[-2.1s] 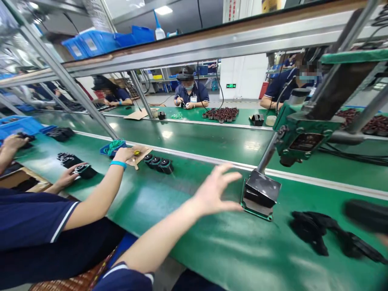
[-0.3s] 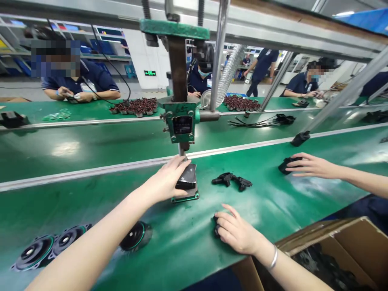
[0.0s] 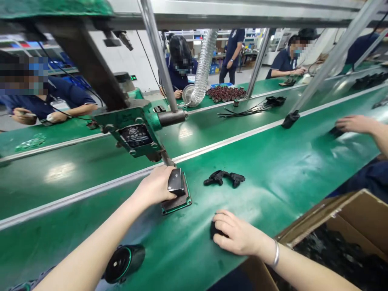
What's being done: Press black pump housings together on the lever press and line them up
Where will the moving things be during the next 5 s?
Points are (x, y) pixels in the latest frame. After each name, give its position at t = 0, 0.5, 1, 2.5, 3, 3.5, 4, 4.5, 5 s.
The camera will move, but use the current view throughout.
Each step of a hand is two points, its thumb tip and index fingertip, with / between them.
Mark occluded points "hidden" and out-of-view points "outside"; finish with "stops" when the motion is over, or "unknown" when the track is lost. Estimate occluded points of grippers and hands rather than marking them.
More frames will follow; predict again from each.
black pump body with green seal: (289, 122) (289, 122) (289, 122) (289, 122) (210, 171) (152, 269) (144, 272) (136, 281) (130, 279)
black pump cover with spout: (293, 116) (293, 116) (293, 116) (293, 116) (219, 160) (186, 232) (180, 233) (173, 246) (164, 253)
black pump body with green seal: (123, 263) (123, 263) (123, 263) (123, 263) (123, 263) (132, 254) (114, 241) stops
black pump cover with spout: (216, 230) (215, 224) (216, 222) (224, 218) stops
left hand: (174, 193)/(177, 174) (175, 193)/(179, 173) (179, 194)/(177, 169) (165, 141)/(164, 138) unknown
right hand: (221, 237)/(217, 234) (216, 235)/(213, 226) (217, 234)/(212, 224) (229, 172)/(229, 155) (212, 171)/(215, 154) (183, 248)/(183, 220) (181, 245)/(176, 222) (170, 251)/(169, 239) (165, 256)/(161, 247)

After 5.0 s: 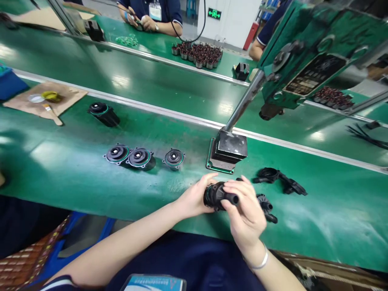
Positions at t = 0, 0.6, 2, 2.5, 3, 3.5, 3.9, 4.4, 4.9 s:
black pump body with green seal: (210, 196) (208, 196) (209, 192) (209, 193) (209, 193) (205, 193) (202, 194) (203, 195) (211, 196)
black pump cover with spout: (223, 196) (239, 185) stops
black impeller rotor: hidden (208, 192) hidden (237, 197) (229, 225) (223, 189) (208, 195) (210, 194) (212, 192)
left hand: (218, 210)/(218, 175) (208, 214)/(213, 176) (203, 203)/(208, 196) (202, 205)/(207, 200) (201, 204)/(206, 200) (212, 211)/(206, 170) (211, 209)/(210, 172) (212, 211)/(209, 173) (205, 195)/(211, 186)
right hand: (223, 198)/(224, 190) (233, 192)/(239, 176) (235, 191)/(214, 179) (239, 206)/(220, 192) (230, 229)/(208, 204) (229, 196)/(226, 182) (216, 200)/(206, 190) (214, 202)/(205, 185) (219, 199)/(215, 188)

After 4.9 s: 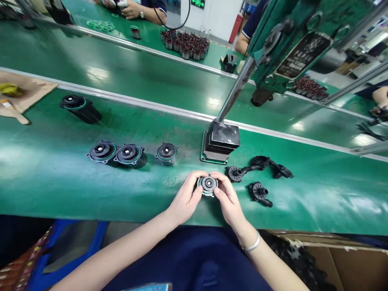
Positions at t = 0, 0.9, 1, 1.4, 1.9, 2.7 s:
black pump cover with spout: (235, 173) (235, 173) (235, 173) (231, 175) (225, 180) (214, 182)
left hand: (202, 186)/(207, 177) (210, 198)/(204, 166) (210, 197)/(204, 166) (214, 197)/(211, 169) stops
right hand: (215, 189)/(211, 179) (233, 190)/(226, 174) (242, 186)/(229, 177) (234, 178)/(234, 169) (229, 181)/(236, 176) (212, 186)/(218, 178)

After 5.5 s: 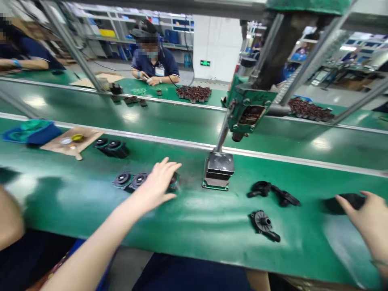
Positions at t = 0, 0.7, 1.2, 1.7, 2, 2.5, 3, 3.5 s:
black pump body with green seal: (336, 205) (357, 201) stops
black pump cover with spout: (353, 202) (379, 202) stops
black pump body with green seal: (173, 182) (216, 208) (215, 210) (214, 210) (210, 209) stops
black pump cover with spout: (260, 190) (253, 186) (249, 194) (230, 202) (221, 208) stops
left hand: (178, 191)/(181, 166) (219, 221)/(220, 190) (216, 222)/(214, 192) (218, 224)/(214, 195) stops
right hand: (335, 194)/(355, 187) (245, 189)/(251, 176) (246, 195)/(250, 185) (232, 206)/(234, 198) (218, 211)/(217, 200) stops

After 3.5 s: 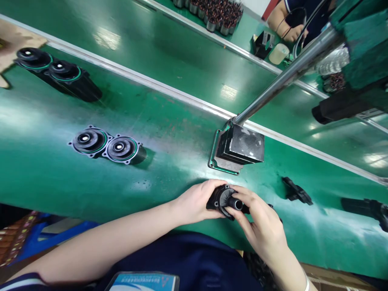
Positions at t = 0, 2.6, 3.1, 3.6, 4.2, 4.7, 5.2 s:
black pump body with green seal: (217, 200) (294, 156) (326, 279) (384, 220) outside hidden hidden
black pump cover with spout: (230, 202) (343, 150) hidden outside outside hidden hidden
black pump cover with spout: (296, 191) (296, 191) (296, 191) (296, 191) (299, 186) (244, 197) (285, 182)
black pump body with green seal: (124, 150) (124, 150) (124, 150) (131, 153) (220, 192) (223, 195) (224, 195)
left hand: (228, 218)/(227, 185) (271, 158)/(278, 124) (297, 259)/(324, 227) (141, 153)/(150, 136) (223, 207)/(238, 180) (226, 212)/(228, 175) (226, 209)/(227, 175)

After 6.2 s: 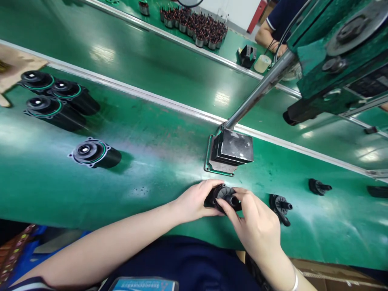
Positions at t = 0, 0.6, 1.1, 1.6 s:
black pump cover with spout: (227, 199) (252, 200) (315, 202) (329, 177)
black pump body with green seal: (215, 198) (220, 199) (234, 177) (248, 168)
left hand: (223, 215)/(224, 185) (217, 203)/(226, 188) (233, 184)/(242, 158) (243, 181)/(249, 154)

